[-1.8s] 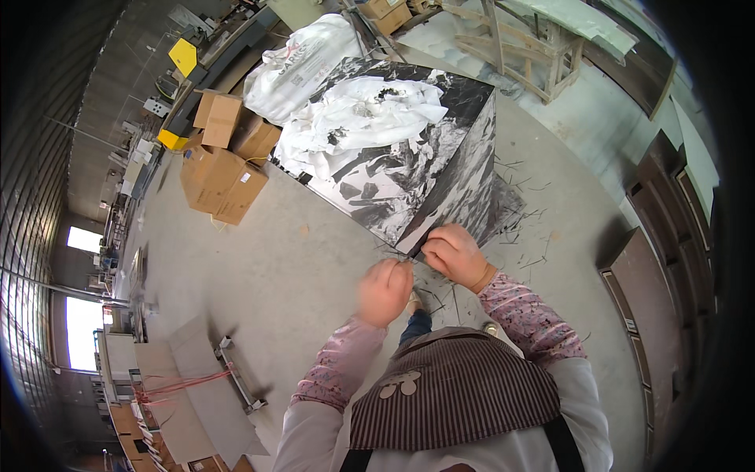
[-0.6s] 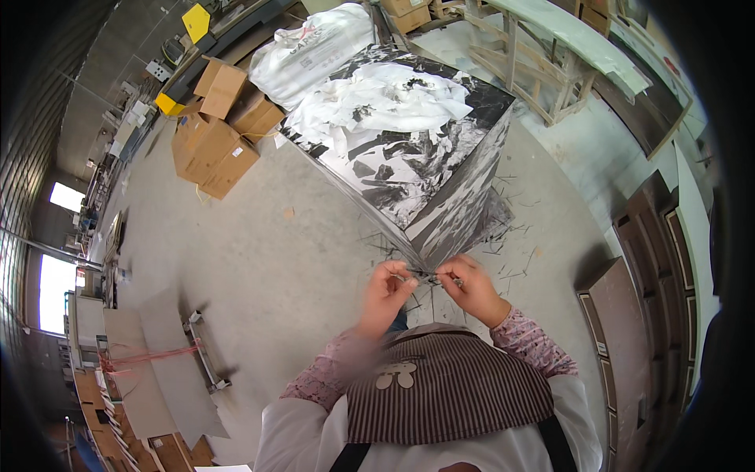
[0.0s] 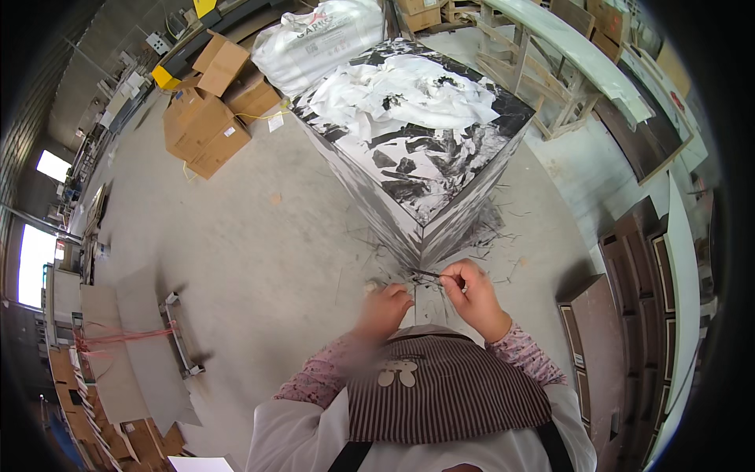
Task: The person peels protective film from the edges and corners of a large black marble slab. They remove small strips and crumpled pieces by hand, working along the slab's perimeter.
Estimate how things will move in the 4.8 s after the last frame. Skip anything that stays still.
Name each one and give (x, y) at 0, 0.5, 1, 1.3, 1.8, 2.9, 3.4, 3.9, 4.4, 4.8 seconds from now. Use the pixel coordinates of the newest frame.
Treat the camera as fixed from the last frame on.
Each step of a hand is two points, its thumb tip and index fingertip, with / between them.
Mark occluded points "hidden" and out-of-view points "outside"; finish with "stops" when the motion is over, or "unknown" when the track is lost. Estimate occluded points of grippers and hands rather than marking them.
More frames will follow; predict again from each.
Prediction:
thin dark scraper blade: (428, 274) (430, 270) (429, 250) (434, 233) (432, 240) (429, 287) (440, 284) (429, 265) (419, 239) (422, 214)
left hand: (407, 306)/(411, 296) (399, 305)/(402, 300) (418, 252)/(415, 243) (422, 234)/(416, 225) (423, 236)/(418, 227) (424, 294)/(426, 283) (405, 310)/(394, 309) (413, 277)/(414, 271) (410, 249)/(411, 245) (411, 220)/(409, 219)
right hand: (441, 279)/(445, 276) (445, 276)/(450, 271) (439, 256)/(441, 249) (445, 246)/(451, 241) (443, 246)/(446, 245) (434, 291)/(437, 286) (456, 288)/(459, 285) (437, 266)/(439, 261) (429, 236)/(429, 237) (430, 213)/(433, 210)

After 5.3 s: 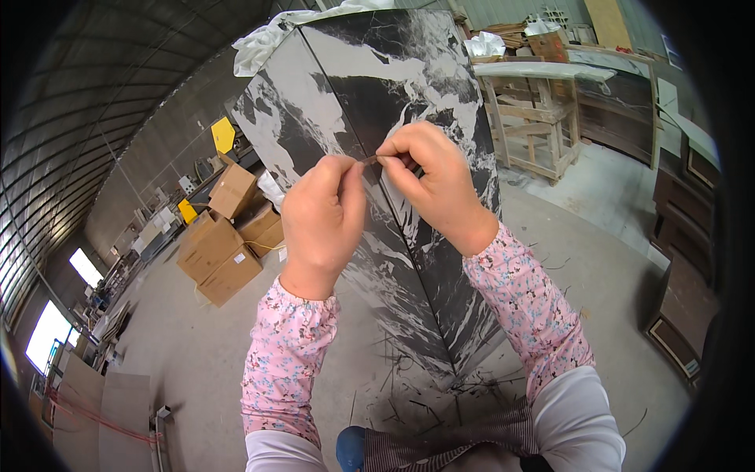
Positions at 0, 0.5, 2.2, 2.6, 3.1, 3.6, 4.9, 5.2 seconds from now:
thin dark scraper blade: (369, 160) (397, 206) (424, 293) (434, 315) (451, 349) (433, 352) (399, 164) (389, 150)
left hand: (355, 170)/(351, 172) (383, 218)/(380, 214) (414, 303)/(416, 302) (421, 325)/(425, 323) (439, 360)/(437, 358) (420, 349)/(420, 350) (385, 171)/(379, 171) (380, 160)/(374, 161)
right hand: (385, 160)/(385, 153) (408, 205)/(409, 198) (434, 293)/(433, 286) (441, 314)/(441, 308) (463, 348)/(464, 336) (473, 357)/(468, 339) (415, 161)/(422, 156) (403, 147)/(405, 140)

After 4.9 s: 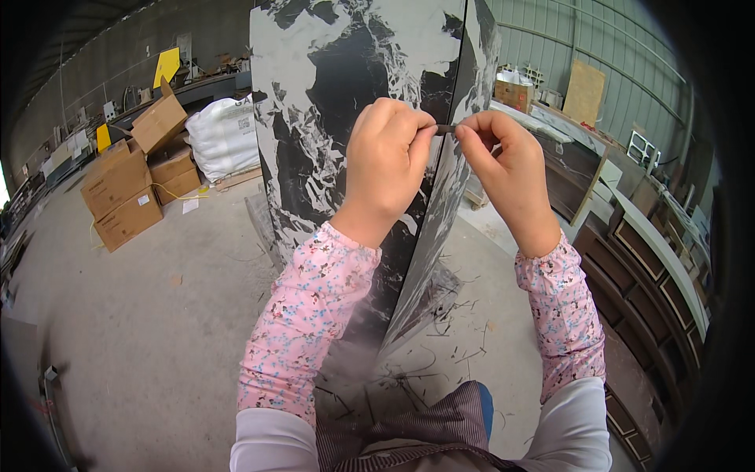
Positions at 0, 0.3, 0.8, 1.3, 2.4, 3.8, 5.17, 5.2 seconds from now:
thin dark scraper blade: (445, 129) (448, 112) (440, 160) (441, 126) (416, 241) (393, 315) (386, 336) (386, 337)
left hand: (427, 129)/(426, 126) (430, 117)/(429, 114) (422, 161)/(423, 157) (422, 127)/(423, 125) (400, 244)/(402, 237) (384, 316)/(383, 311) (377, 338)/(379, 331) (378, 340)/(379, 332)
right hand: (462, 133)/(468, 131) (464, 116)/(470, 111) (456, 166)/(460, 162) (456, 135)/(464, 129) (424, 251)/(429, 243) (400, 322)/(404, 319) (393, 341)/(398, 339) (393, 342)/(397, 341)

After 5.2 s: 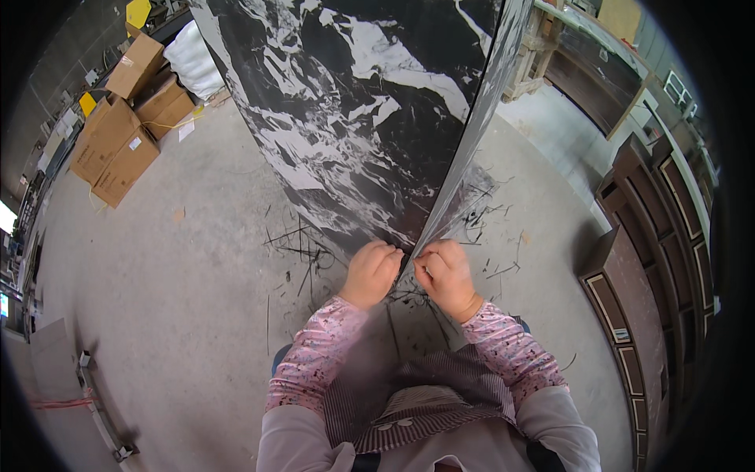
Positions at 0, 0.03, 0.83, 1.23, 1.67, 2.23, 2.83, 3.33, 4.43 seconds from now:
thin dark scraper blade: (408, 257) (408, 258) (400, 278) (397, 285) (395, 290) (398, 296) (402, 299) (409, 299) (407, 294)
left hand: (397, 259)/(400, 251) (398, 260)/(399, 253) (390, 284)/(395, 275) (387, 290)/(392, 279) (386, 295)/(389, 286) (380, 308)/(384, 295) (397, 307)/(397, 306) (405, 307)/(403, 304) (396, 308)/(396, 306)
right hand: (418, 263)/(424, 263) (417, 264)/(423, 265) (407, 286)/(411, 284) (404, 290)/(406, 287) (401, 295)/(403, 292) (411, 306)/(412, 303) (404, 307)/(399, 296) (416, 312)/(405, 289) (434, 295)/(432, 274)

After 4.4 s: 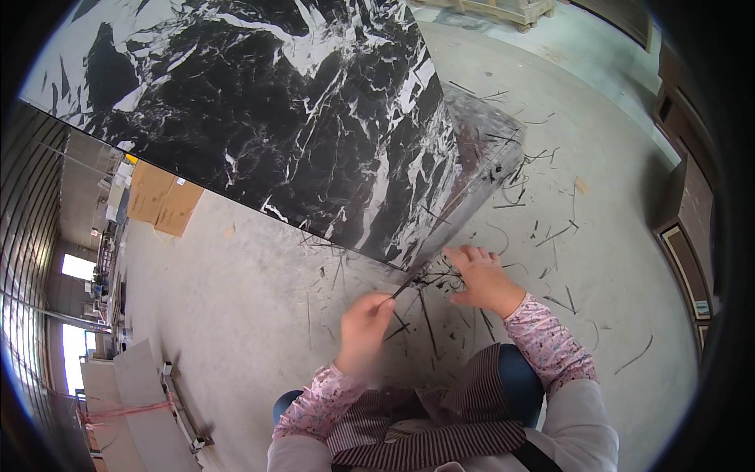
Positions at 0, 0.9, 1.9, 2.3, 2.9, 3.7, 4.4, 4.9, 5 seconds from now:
thin dark scraper blade: (403, 286) (306, 226) (326, 234) (326, 232) (350, 245) (363, 253) (382, 256) (383, 261) (386, 261)
left hand: (389, 302)/(390, 300) (296, 243)/(294, 246) (314, 246)/(316, 249) (313, 245)/(314, 246) (341, 262)/(339, 254) (353, 265)/(355, 267) (376, 267)/(374, 266) (376, 274)/(374, 270) (381, 273)/(378, 269)
right hand: (450, 281)/(443, 256) (324, 216)/(314, 206) (344, 229)/(335, 223) (344, 225)/(336, 217) (366, 240)/(359, 233) (380, 249)/(375, 245) (395, 252)/(392, 247) (397, 257)/(392, 252) (400, 257)/(396, 252)

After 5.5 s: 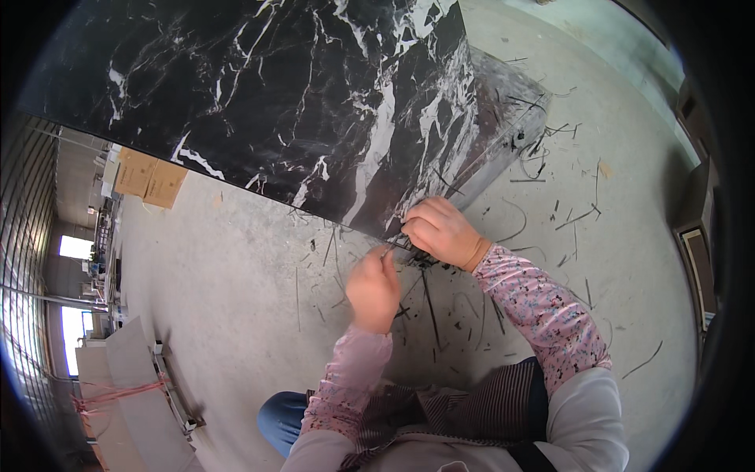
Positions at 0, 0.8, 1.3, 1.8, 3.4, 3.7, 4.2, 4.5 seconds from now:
thin dark scraper blade: (396, 240) (402, 244) (402, 248) (404, 255) hidden hidden hidden hidden
left hand: (389, 252)/(383, 249) (390, 255)/(392, 258) (390, 261)/(391, 262) (391, 266)/(392, 269) (377, 318)/(372, 318) (394, 358)/(389, 355) (438, 390)/(440, 378) (376, 394)/(378, 393)
right hand: (412, 236)/(409, 230) (417, 237)/(415, 232) (418, 241)/(414, 236) (421, 248)/(418, 244) (425, 293)/(424, 288) (426, 301)/(426, 297) (432, 367)/(428, 358) (424, 418)/(428, 405)

